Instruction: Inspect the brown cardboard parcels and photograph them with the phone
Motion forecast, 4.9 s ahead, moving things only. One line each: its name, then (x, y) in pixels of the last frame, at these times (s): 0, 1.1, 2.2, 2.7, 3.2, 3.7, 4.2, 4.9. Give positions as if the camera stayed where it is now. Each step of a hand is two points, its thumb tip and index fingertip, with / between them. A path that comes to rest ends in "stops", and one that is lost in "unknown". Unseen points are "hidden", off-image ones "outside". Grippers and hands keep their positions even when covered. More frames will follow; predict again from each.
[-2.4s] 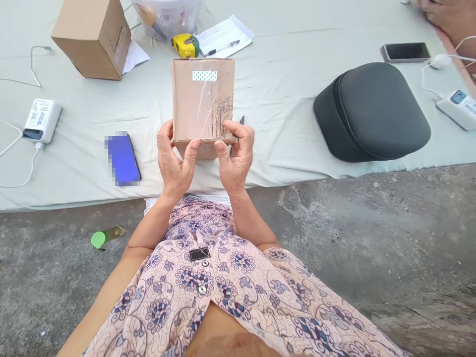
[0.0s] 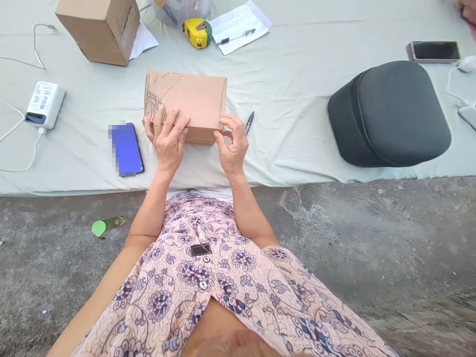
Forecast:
brown cardboard parcel with scribbles: (186, 107) (195, 94) (203, 93) (198, 98) (199, 113) (194, 137) (194, 129) (196, 128)
left hand: (189, 127)/(187, 119) (173, 125)/(170, 116) (163, 133)/(158, 117) (196, 145)/(149, 99) unknown
right hand: (216, 133)/(216, 120) (228, 134)/(227, 127) (218, 144)/(211, 142) (199, 156)/(201, 144) (233, 138)/(245, 108) (225, 145)/(236, 109) (227, 144)/(226, 127) (216, 145)/(225, 130)

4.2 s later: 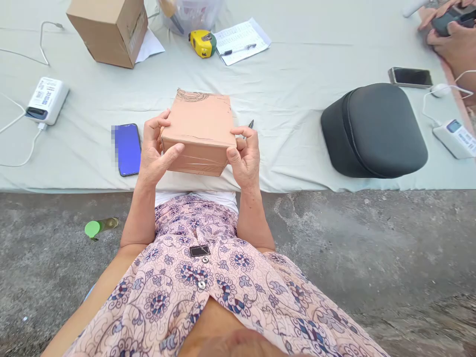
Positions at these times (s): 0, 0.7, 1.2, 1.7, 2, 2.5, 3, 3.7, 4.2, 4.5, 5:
brown cardboard parcel with scribbles: (199, 132) (200, 132) (187, 122) (211, 119) (210, 116) (207, 115) (204, 125) (204, 119) stops
left hand: (187, 149)/(171, 124) (198, 149)/(176, 123) (165, 135)/(155, 119) (180, 142)/(169, 121) (209, 167)/(174, 114) (210, 163)/(177, 117) (191, 160)/(165, 115) (159, 111)/(151, 94) (184, 169)/(156, 119) (173, 151)/(164, 124) (199, 147)/(165, 126)
right hand: (230, 148)/(229, 132) (219, 149)/(228, 135) (217, 159)/(224, 132) (216, 145)/(212, 143) (202, 151)/(202, 147) (200, 153)/(208, 131) (253, 108)/(244, 103) (242, 127)/(236, 125) unknown

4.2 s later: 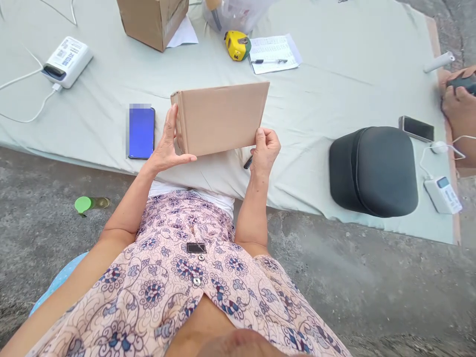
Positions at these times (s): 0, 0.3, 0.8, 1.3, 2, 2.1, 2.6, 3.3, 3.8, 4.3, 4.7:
brown cardboard parcel with scribbles: (219, 118) (219, 120) (222, 119) (225, 130) (231, 99) (232, 97) (226, 98) (223, 108) stops
black marker pen: (248, 162) (248, 162) (248, 162) (248, 162) (248, 162) (248, 162) (248, 162) (248, 162) (248, 162) (265, 156) (310, 162)
left hand: (193, 162)/(177, 106) (187, 142)/(183, 114) (213, 144)/(183, 116) (190, 122)/(188, 111) (199, 91)/(194, 92) (201, 91)/(196, 88) (199, 86)/(197, 84) (190, 113)/(184, 90) (190, 115)/(182, 91) stops

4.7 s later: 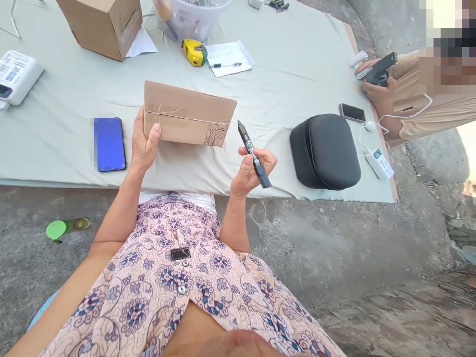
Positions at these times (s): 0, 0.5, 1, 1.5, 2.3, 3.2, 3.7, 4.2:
brown cardboard parcel with scribbles: (189, 114) (189, 114) (189, 112) (191, 101) (188, 107) (183, 111) stops
phone with blue screen: (110, 144) (110, 144) (110, 144) (110, 144) (110, 144) (118, 147) (117, 148) (165, 156)
black marker pen: (253, 155) (236, 168) (256, 165) (231, 145) stops
left hand: (158, 126)/(149, 103) (158, 126)/(149, 103) (158, 122)/(149, 100) (160, 113)/(153, 89) unknown
right hand: (251, 157)/(252, 153) (232, 161)/(227, 161) (255, 158)/(247, 158) (214, 153)/(229, 142) (220, 127)/(218, 126) (210, 139)/(210, 150) (202, 140)/(203, 150) (213, 157)/(203, 155)

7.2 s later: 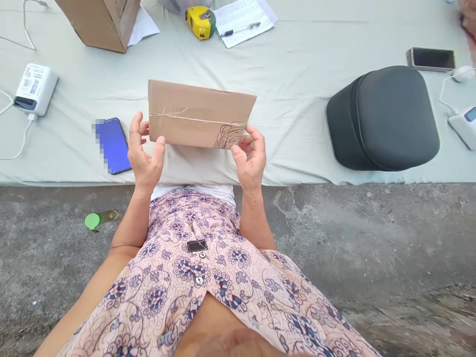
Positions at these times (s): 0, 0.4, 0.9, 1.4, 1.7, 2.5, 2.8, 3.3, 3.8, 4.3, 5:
brown cardboard parcel with scribbles: (199, 115) (198, 117) (197, 115) (197, 109) (198, 107) (198, 108) (198, 105) (183, 105) (188, 98) (192, 105) (202, 111)
left hand: (164, 139)/(142, 113) (183, 137)/(155, 112) (192, 135)/(153, 107) (172, 134)/(148, 109) (165, 136)/(158, 130) (175, 141)/(157, 129) (197, 145)/(154, 122) (185, 141)/(142, 109) (201, 149)/(185, 123) (189, 148)/(185, 126) (162, 136)/(152, 98)
right hand: (233, 147)/(244, 123) (226, 138)/(241, 117) (223, 133)/(238, 114) (230, 130)/(236, 115) (228, 138)/(228, 138) (221, 140)/(233, 137) (204, 144)/(231, 135) (209, 150)/(213, 152) (214, 143)/(216, 134) (221, 129)/(229, 111) (239, 134)/(233, 124)

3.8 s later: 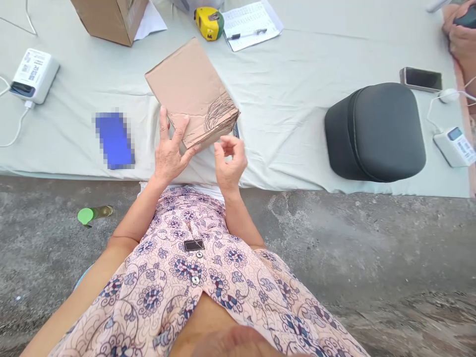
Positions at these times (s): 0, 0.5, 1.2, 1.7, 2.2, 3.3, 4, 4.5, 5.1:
brown cardboard parcel with scribbles: (193, 96) (196, 104) (205, 111) (215, 107) (210, 106) (214, 99) (209, 82) (210, 85) (202, 106)
left hand: (203, 148)/(188, 121) (191, 146)/(188, 124) (166, 132)/(157, 93) (190, 158)/(170, 105) (208, 149)/(163, 100) (183, 147)/(174, 132) (192, 149)/(177, 135) (194, 146)/(177, 139) (180, 140)/(176, 140)
right hand: (215, 143)/(219, 135) (224, 130)/(232, 112) (242, 136)/(236, 126) (257, 130)/(246, 130) (219, 143)/(242, 122) (219, 150)/(221, 153) (211, 148)/(227, 144) (220, 145)/(226, 143) (219, 146)/(226, 135)

